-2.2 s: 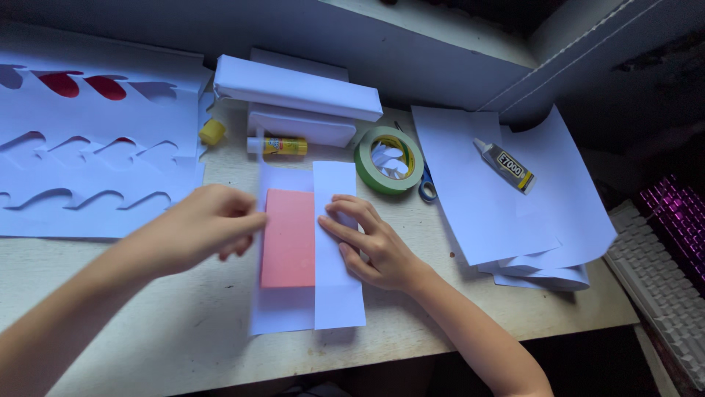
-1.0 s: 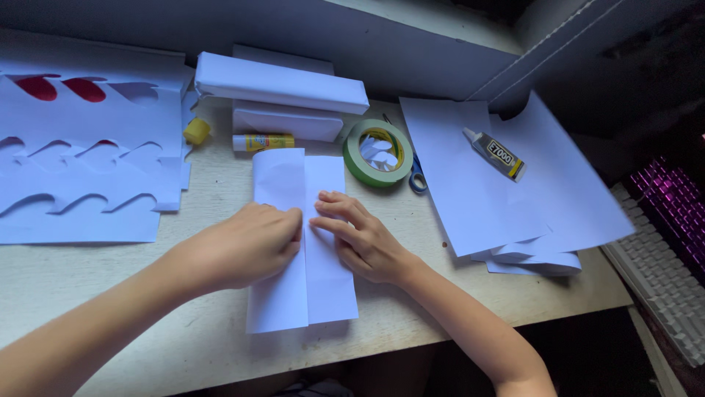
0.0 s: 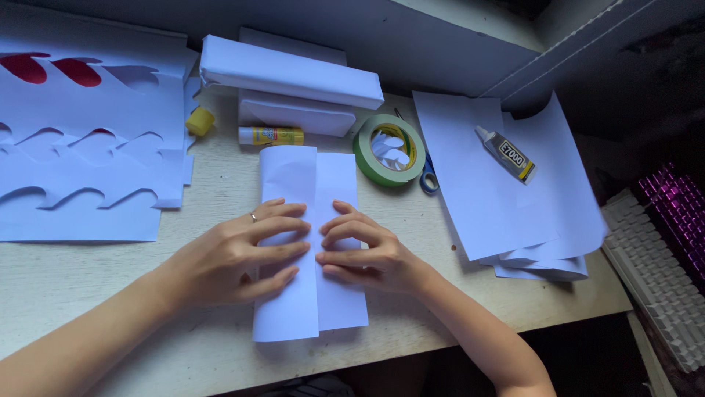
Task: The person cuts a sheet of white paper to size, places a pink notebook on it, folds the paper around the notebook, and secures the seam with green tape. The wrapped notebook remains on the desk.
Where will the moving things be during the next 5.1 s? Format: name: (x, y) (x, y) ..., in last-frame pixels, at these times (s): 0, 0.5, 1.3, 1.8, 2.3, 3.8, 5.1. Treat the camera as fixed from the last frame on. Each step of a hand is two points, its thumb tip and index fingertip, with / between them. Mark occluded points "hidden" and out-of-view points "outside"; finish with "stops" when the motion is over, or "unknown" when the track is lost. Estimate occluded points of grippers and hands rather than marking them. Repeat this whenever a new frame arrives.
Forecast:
left hand: (290, 270)/(305, 250) (283, 287)/(313, 250) (284, 218)/(275, 214) (268, 170)/(255, 183) (268, 157)/(260, 176) (268, 326)/(250, 332) (266, 313)/(282, 301)
right hand: (324, 272)/(317, 262) (329, 263)/(330, 247) (331, 270)/(301, 239) (330, 268)/(300, 246) (330, 268)/(301, 245) (333, 256)/(302, 241) (329, 279)/(320, 242)

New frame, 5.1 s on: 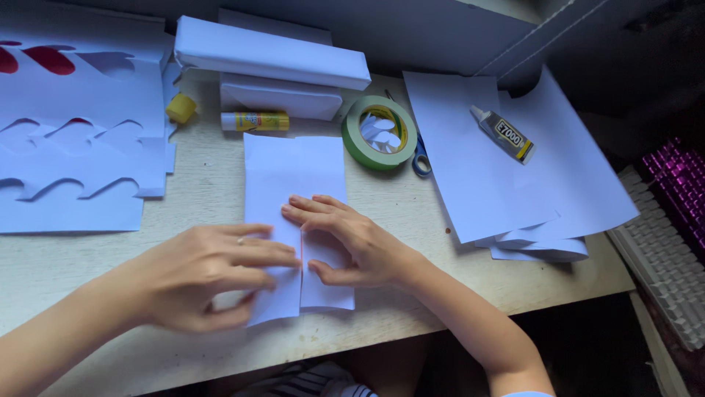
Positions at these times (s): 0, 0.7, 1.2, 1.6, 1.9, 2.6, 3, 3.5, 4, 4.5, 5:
white wrapping paper sheet: (297, 224) (292, 224) (291, 224) (292, 221) (293, 214) (299, 203) (301, 205) (299, 203) stops
left hand: (250, 302)/(265, 289) (262, 296)/(247, 289) (278, 288)/(280, 278) (274, 285)/(271, 277) (281, 276)/(314, 259) (285, 264)/(311, 252) (283, 267)/(309, 255) (285, 264)/(316, 247) (286, 257)/(320, 247) (278, 262)/(312, 247) (286, 266)/(320, 240)
right hand: (314, 267)/(302, 229) (315, 254)/(300, 231) (324, 240)/(301, 225) (325, 235)/(317, 202) (360, 280)/(328, 264) (355, 267)/(338, 264) (358, 281)/(344, 281) (342, 280)/(331, 274) (348, 276)/(332, 270) (346, 265)/(327, 259) (346, 255)/(321, 225)

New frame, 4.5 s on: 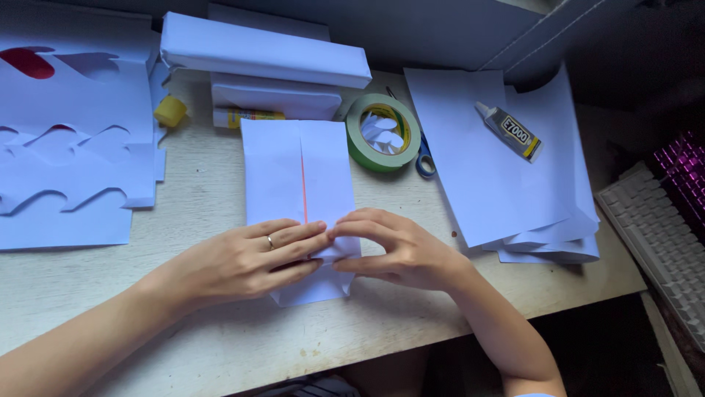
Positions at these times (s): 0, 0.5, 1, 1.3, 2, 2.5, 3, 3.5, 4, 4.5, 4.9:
left hand: (283, 272)/(318, 256) (291, 276)/(326, 249) (298, 277)/(302, 260) (300, 277)/(310, 249) (275, 270)/(300, 256) (284, 272)/(310, 256) (278, 271)/(306, 254) (279, 272)/(298, 258) (280, 274)/(285, 262) (286, 280)/(285, 262) (280, 268)/(298, 251)
right hand: (353, 273)/(334, 268) (353, 264)/(327, 233) (338, 266)/(318, 250) (333, 267)/(317, 250) (331, 270)/(318, 260) (333, 259)/(325, 253) (343, 276)/(314, 272) (344, 282)/(317, 270) (344, 277)/(326, 268) (336, 264)/(328, 262) (340, 256)/(328, 248)

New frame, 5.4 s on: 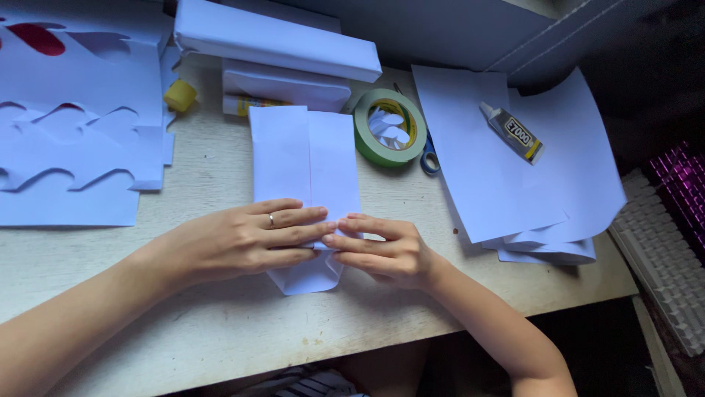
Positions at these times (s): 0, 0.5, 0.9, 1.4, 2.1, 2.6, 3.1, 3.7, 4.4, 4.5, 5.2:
white wrapping paper sheet: (305, 196) (308, 193) (310, 193) (308, 194) (309, 194) (312, 197) (311, 196) (312, 195) (311, 184) stops
left hand: (283, 260)/(313, 245) (285, 258)/(310, 248) (291, 260)/(301, 250) (302, 283)/(301, 254) (282, 248)/(295, 232) (285, 258)/(301, 248) (276, 295)/(273, 270) (283, 267)/(276, 260) (283, 259)/(285, 251) (282, 258)/(286, 251) (296, 251)/(294, 249)
right hand: (343, 257)/(336, 253) (328, 279)/(329, 262) (332, 269)/(331, 263) (326, 291)/(335, 267) (341, 250)/(329, 235) (343, 247)/(325, 236) (337, 284)/(360, 258) (330, 300)/(352, 257) (333, 248)/(347, 247) (332, 259)/(340, 242) (346, 259)/(317, 243)

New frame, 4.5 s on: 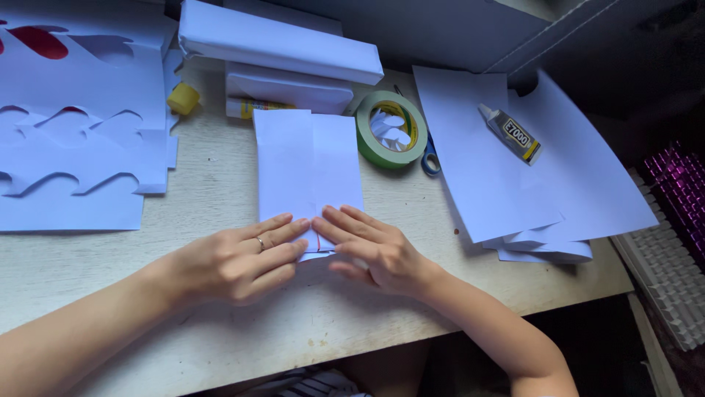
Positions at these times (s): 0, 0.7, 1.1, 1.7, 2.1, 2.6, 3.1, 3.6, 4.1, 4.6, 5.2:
white wrapping paper sheet: (310, 185) (309, 185) (309, 182) (308, 180) (310, 181) (306, 180) (305, 179) (312, 174) (315, 173) (326, 206) (326, 206)
pink notebook: hidden hidden hidden hidden (316, 190) (310, 189) (312, 176) (323, 181) (335, 183) (342, 230) (342, 230)
green tape roll: (390, 129) (390, 129) (390, 129) (390, 129) (390, 129) (390, 129) (390, 129) (390, 129) (387, 123) (392, 127) (412, 62)
blue-handled scissors: (430, 149) (430, 149) (430, 149) (430, 149) (430, 149) (430, 149) (430, 149) (430, 149) hidden hidden (420, 127)
left hand: (281, 261)/(284, 254) (294, 253)/(293, 251) (286, 254)/(301, 250) (288, 250)/(316, 237) (287, 248)/(318, 234) (304, 253)/(295, 244) (308, 251)/(309, 229) (300, 240)/(323, 231) (311, 240)/(323, 223) (358, 178)/(368, 155) (407, 118)/(403, 88)
right hand: (331, 261)/(338, 243) (345, 261)/(315, 245) (343, 262)/(340, 246) (342, 254)/(335, 244) (346, 248)/(349, 242) (344, 249)/(347, 239) (341, 249)/(335, 239) (343, 252)/(357, 208) (406, 170)/(397, 139) (414, 163)/(402, 141) (420, 159)/(426, 138)

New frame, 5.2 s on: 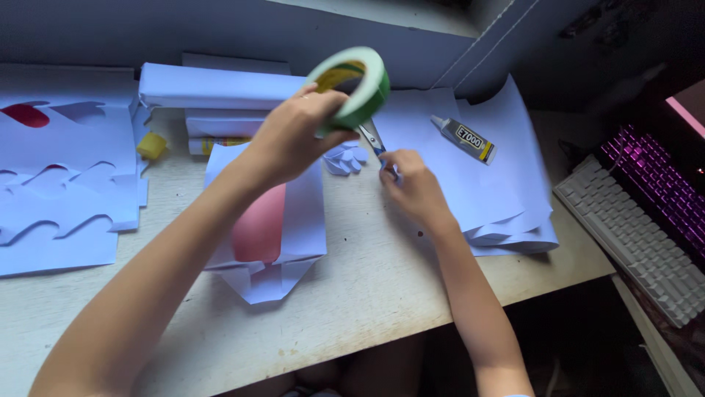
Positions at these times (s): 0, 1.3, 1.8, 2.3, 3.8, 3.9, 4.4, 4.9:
green tape roll: (347, 92) (300, 80) (285, 76) (309, 88) (312, 115) (299, 103) (282, 118) (278, 115)
blue-handled scissors: (377, 146) (397, 106) (319, 98) (457, 114) (445, 160) (442, 163) (476, 152) (347, 168)
left hand: (352, 139)/(344, 114) (354, 131)/(316, 94) (333, 99)/(303, 82) (352, 129)/(323, 82) (321, 180)/(339, 138) (321, 168)/(325, 120) (314, 119)/(310, 108) (305, 110)/(312, 63)
right hand: (382, 174)/(385, 155) (446, 157)/(431, 143) (354, 151)/(358, 118) (391, 134)/(401, 125) (370, 151)/(399, 143) (367, 156)/(396, 147) (411, 141)/(427, 137) (356, 230)/(350, 200)

